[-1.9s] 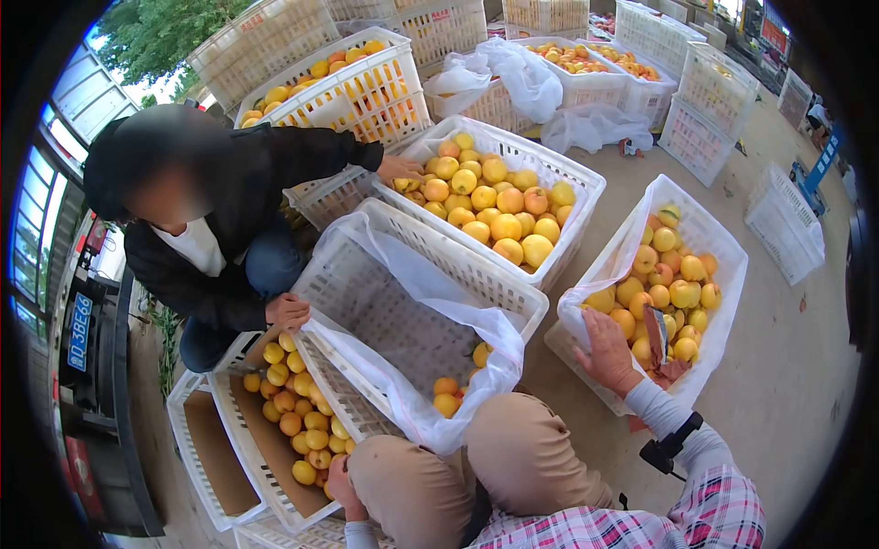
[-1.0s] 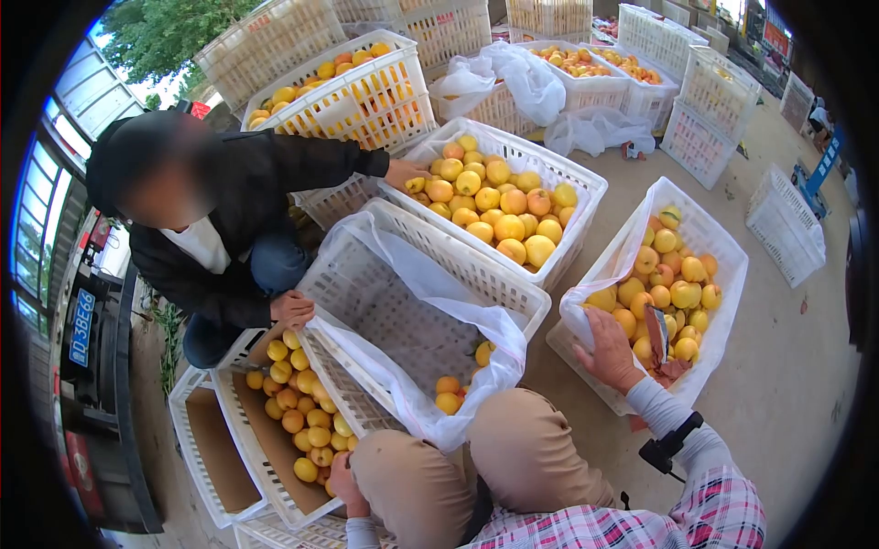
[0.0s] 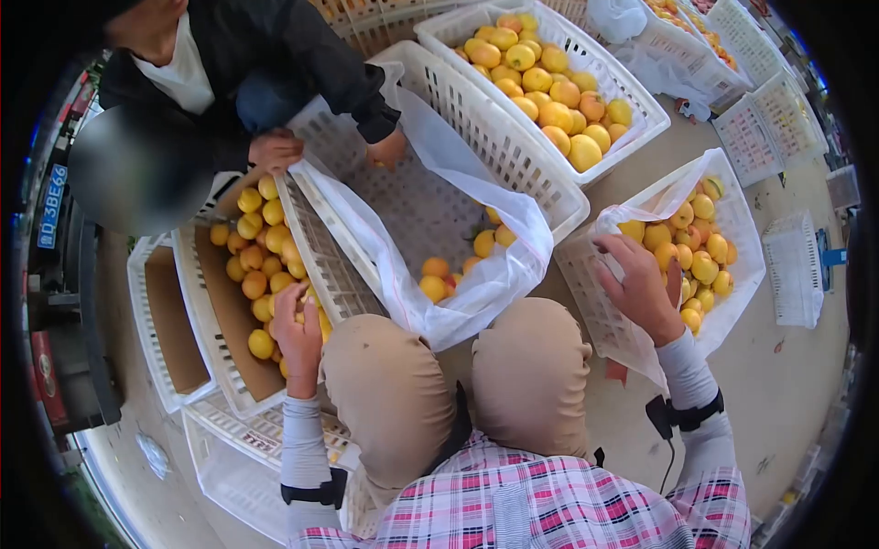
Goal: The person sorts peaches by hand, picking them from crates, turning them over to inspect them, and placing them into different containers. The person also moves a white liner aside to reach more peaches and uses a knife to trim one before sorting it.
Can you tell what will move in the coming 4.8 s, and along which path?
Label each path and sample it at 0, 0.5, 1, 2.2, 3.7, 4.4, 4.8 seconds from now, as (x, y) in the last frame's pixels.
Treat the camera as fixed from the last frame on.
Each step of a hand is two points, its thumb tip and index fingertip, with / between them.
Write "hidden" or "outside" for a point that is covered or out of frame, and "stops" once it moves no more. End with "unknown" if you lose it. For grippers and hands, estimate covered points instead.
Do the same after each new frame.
white mesh liner: (460, 240) (471, 284) (477, 261) (464, 248) (477, 259) stops
left hand: (307, 298)/(303, 288) (413, 270)/(409, 256) (383, 298)/(382, 291) (395, 280)/(395, 269) (353, 312)/(359, 299) (367, 303)/(367, 267) (329, 366)/(325, 349)
right hand: (600, 267)/(599, 241) (494, 264)/(505, 251) (543, 213)/(547, 209) (516, 195)/(508, 183) (566, 258)/(547, 264) (570, 302)/(568, 301) (639, 298)/(655, 273)

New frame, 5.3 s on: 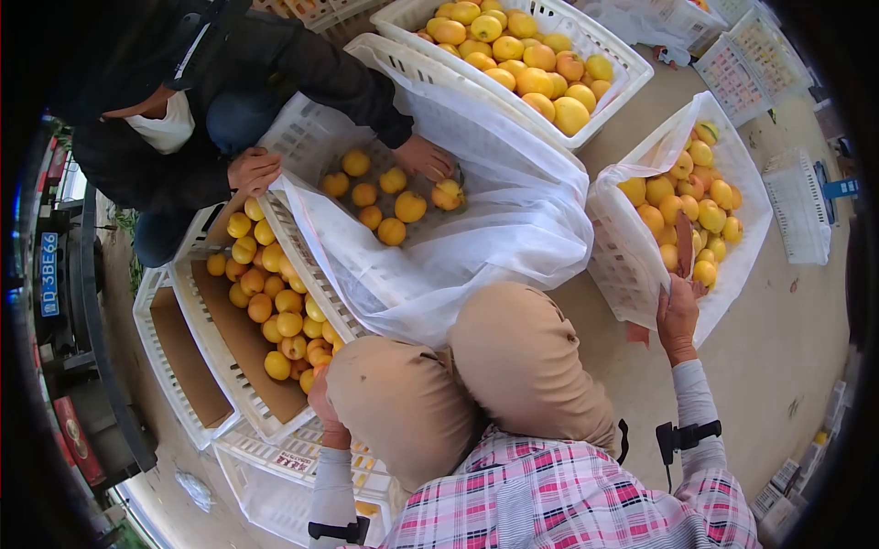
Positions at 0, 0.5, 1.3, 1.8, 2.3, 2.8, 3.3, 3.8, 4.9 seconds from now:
lined white crate of peaches: (676, 220) (676, 220) (676, 220) (676, 220) (676, 220) (697, 221) (705, 223) (712, 199) (712, 199)
yellow peach: (711, 215) (711, 215) (711, 215) (711, 215) (711, 215) (711, 215) (711, 215) (732, 171) (653, 106)
left hand: (346, 375)/(345, 372) (351, 374)/(346, 372) (351, 376)/(345, 370) (351, 376)/(345, 374) (347, 377)/(340, 371) (443, 318)/(438, 295) (431, 324)/(425, 301) (458, 286)/(453, 263) (384, 376)/(376, 359)
right hand: (665, 289)/(669, 275) (659, 285)/(665, 277) (661, 281)/(667, 280) (661, 282)/(668, 280) (655, 277)/(664, 280) (656, 285)/(672, 287) (677, 300)/(692, 295) (728, 172)/(729, 174) (685, 93)/(657, 88)

